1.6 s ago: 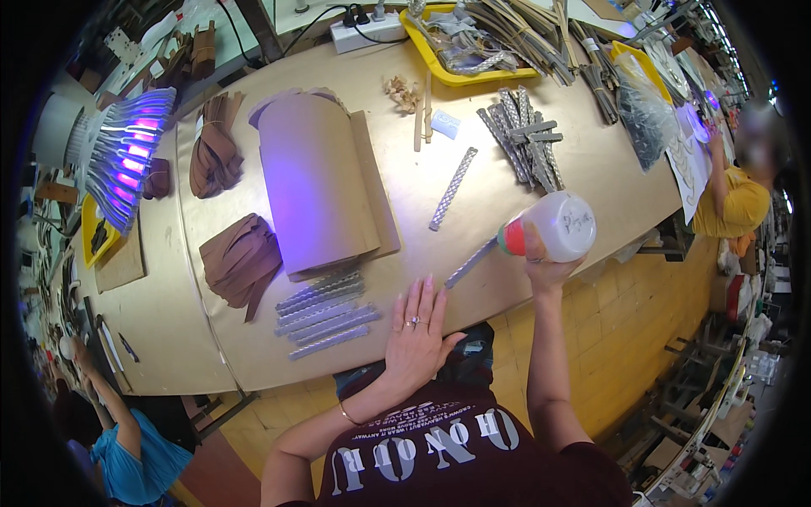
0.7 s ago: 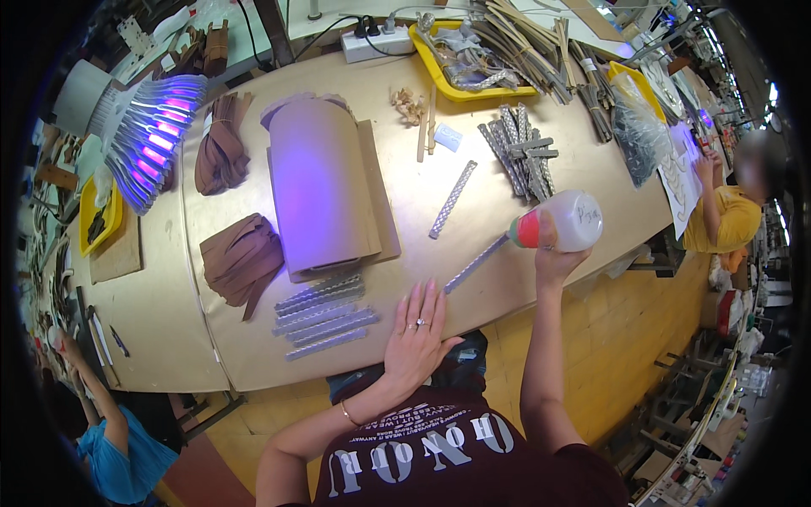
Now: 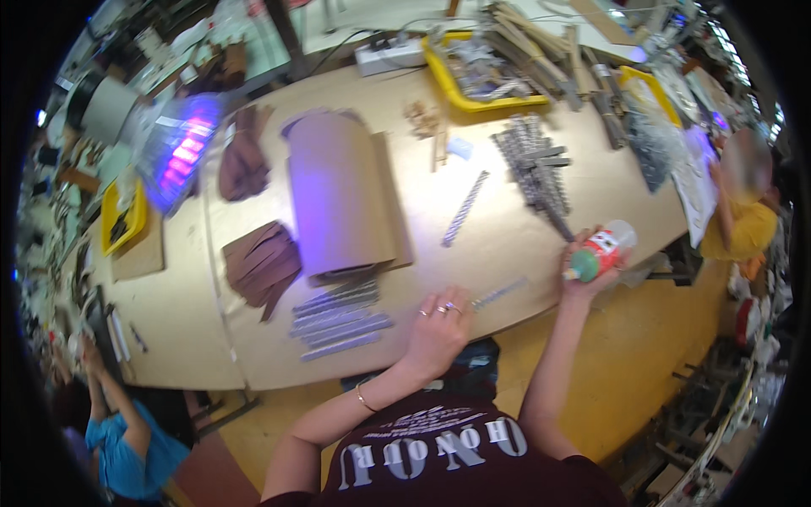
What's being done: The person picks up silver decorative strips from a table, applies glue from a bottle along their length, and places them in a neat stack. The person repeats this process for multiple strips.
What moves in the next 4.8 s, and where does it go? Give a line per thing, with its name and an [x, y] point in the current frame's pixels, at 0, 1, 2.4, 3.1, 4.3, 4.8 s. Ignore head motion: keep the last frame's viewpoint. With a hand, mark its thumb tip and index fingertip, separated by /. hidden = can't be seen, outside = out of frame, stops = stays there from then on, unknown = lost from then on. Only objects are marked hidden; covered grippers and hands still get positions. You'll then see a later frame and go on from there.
glue bottle with red label and green cap: [601, 251] [609, 247] [604, 251] [594, 255] [520, 283] [557, 264]
silver decorative strip: [497, 293] [343, 354] stops
silver decorative strip: [465, 208] [465, 208] [465, 208] [509, 267] [473, 270] [473, 270]
left hand: [468, 320]/[463, 305] [315, 376]/[298, 366] [376, 350]/[373, 340] [473, 293]/[486, 276] [468, 344]/[448, 301] [468, 343]/[449, 300]
right hand: [627, 250]/[601, 226] [634, 246]/[605, 222] [633, 251]/[600, 225] [623, 257]/[596, 235] [482, 287]/[526, 258] [521, 264]/[575, 247]

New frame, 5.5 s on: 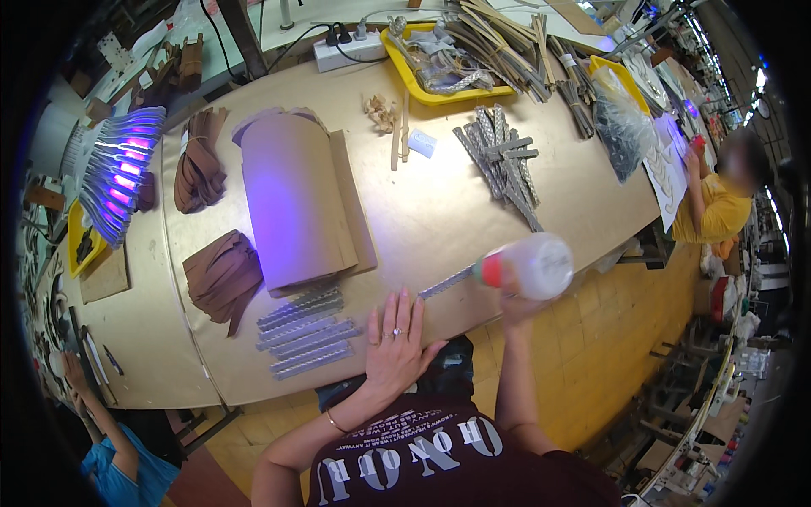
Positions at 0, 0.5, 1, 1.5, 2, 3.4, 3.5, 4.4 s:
glue bottle with red label and green cap: [526, 267] [582, 250] [583, 247] [579, 251] [567, 250] [554, 254] [553, 254] [520, 276]
silver decorative strip: [452, 279] [467, 271] [455, 323] [319, 323] stops
left hand: [439, 342]/[416, 302] [444, 311]/[432, 282] [420, 343]/[418, 328] [293, 338]/[288, 324] [468, 180]/[478, 155] [446, 347]/[441, 309] stops
right hand: [490, 270]/[539, 251] [611, 252]/[593, 232] [612, 248]/[592, 227] [607, 251]/[588, 230] [596, 253]/[574, 232] [537, 247]/[566, 237] [536, 246]/[566, 236] [489, 275]/[538, 255]

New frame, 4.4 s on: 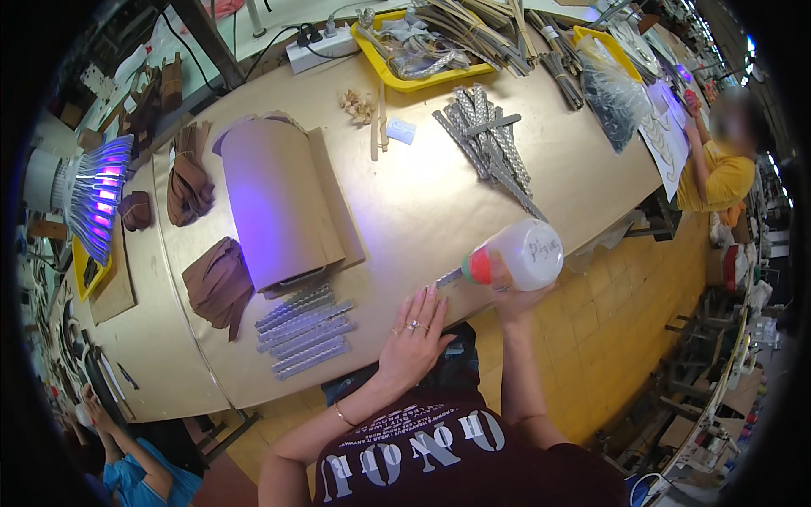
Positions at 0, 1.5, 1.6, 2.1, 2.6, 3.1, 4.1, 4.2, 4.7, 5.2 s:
glue bottle with red label and green cap: [514, 257] [575, 229] [575, 227] [567, 232] [559, 232] [558, 233] [542, 219] [537, 217] [533, 222] [530, 226]
silver decorative strip: [452, 275] [469, 287] [458, 301] [307, 306] hidden hidden hidden hidden hidden hidden
silver decorative strip: hidden hidden hidden hidden hidden [459, 155] [441, 256] stops
left hand: [449, 338]/[439, 299] [437, 313]/[434, 298] [423, 327]/[419, 315] [310, 331]/[301, 313] [444, 143]/[449, 133] [445, 167]/[446, 159] [426, 330]/[394, 286] [428, 329]/[395, 286] [434, 325]/[401, 280] [437, 321]/[403, 279]
right hand: [482, 259]/[531, 234] [603, 223]/[576, 204] [603, 222]/[576, 203] [599, 228]/[572, 210] [590, 230]/[563, 211] [590, 230]/[562, 209] [522, 210]/[549, 199] [517, 208]/[547, 197] [503, 221]/[556, 202] [502, 221]/[556, 207]

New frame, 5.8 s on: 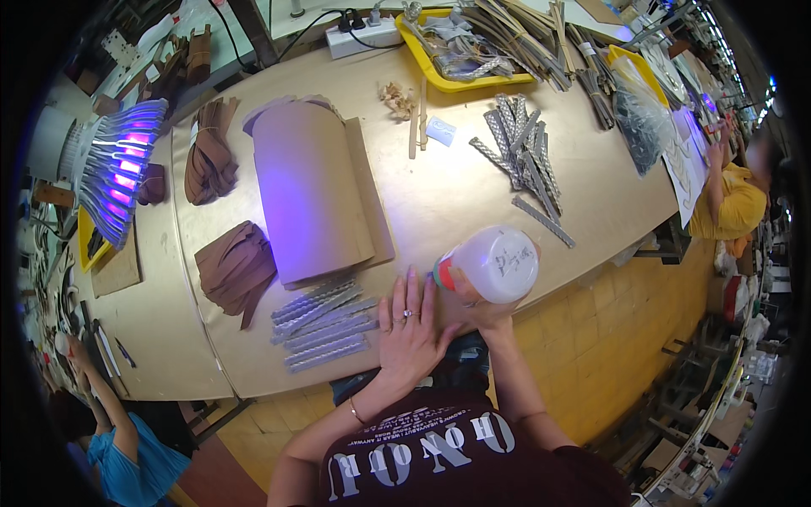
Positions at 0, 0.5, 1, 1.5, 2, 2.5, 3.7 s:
glue bottle with red label and green cap: [487, 266] [540, 253] [492, 271] [564, 240] [502, 260] [579, 247] [543, 241]
silver decorative strip: [467, 261] [467, 261] [467, 261] [467, 261] [467, 261] [484, 266] hidden
left hand: [455, 324]/[426, 280] [457, 324]/[428, 280] [455, 324]/[426, 280] [452, 325]/[426, 279] [451, 323]/[426, 280] [450, 291]/[445, 271] [479, 173]/[475, 165]
right hand: [442, 271]/[498, 236] [514, 252]/[552, 237] [451, 276]/[507, 245] [543, 228]/[586, 221] [503, 256]/[523, 238] [610, 245]/[585, 223] [573, 237]/[546, 217]

